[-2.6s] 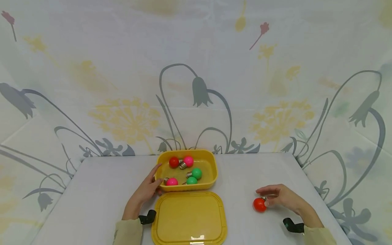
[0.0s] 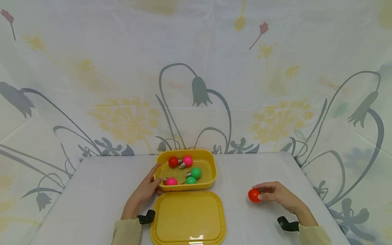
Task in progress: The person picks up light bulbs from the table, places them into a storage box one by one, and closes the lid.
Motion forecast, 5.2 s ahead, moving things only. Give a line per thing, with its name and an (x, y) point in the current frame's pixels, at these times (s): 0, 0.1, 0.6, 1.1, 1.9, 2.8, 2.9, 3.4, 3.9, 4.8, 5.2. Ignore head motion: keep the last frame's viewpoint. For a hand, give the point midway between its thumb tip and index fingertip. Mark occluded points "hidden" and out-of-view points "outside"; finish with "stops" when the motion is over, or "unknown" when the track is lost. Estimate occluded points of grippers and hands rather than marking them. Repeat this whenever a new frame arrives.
red light bulb: (255, 195) (254, 195) (250, 194) (246, 192) (238, 189) (229, 179) (227, 178) (224, 175) (220, 171) (209, 164) (203, 161)
right hand: (257, 191) (256, 191) (252, 190) (248, 188) (239, 186) (230, 176) (229, 175) (226, 172) (221, 168) (210, 161) (205, 158)

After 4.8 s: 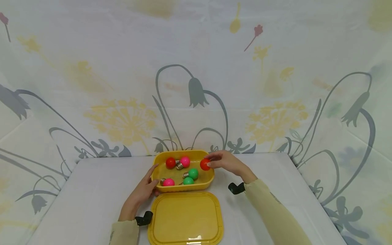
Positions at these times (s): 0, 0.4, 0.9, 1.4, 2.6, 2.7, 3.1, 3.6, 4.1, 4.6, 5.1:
red light bulb: (206, 164) (200, 161) (195, 160) (191, 159) (192, 162) (192, 163) (192, 164) (192, 166) stops
right hand: (208, 161) (202, 159) (197, 156) (193, 156) (194, 160) (193, 159) (193, 162) stops

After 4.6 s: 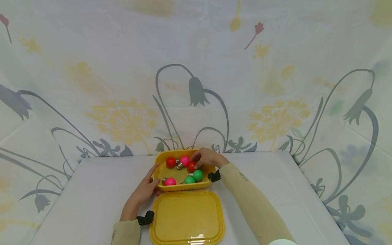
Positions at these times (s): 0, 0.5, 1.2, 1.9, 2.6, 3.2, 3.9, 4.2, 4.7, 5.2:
left hand: (162, 171) (162, 171) (162, 171) (162, 171) (161, 170) (157, 169) (155, 178) (154, 184) (151, 194) (153, 197)
right hand: (194, 164) (193, 163) (193, 157) (193, 156) (202, 156) (215, 161) (221, 177) (224, 185) (225, 197) (221, 202)

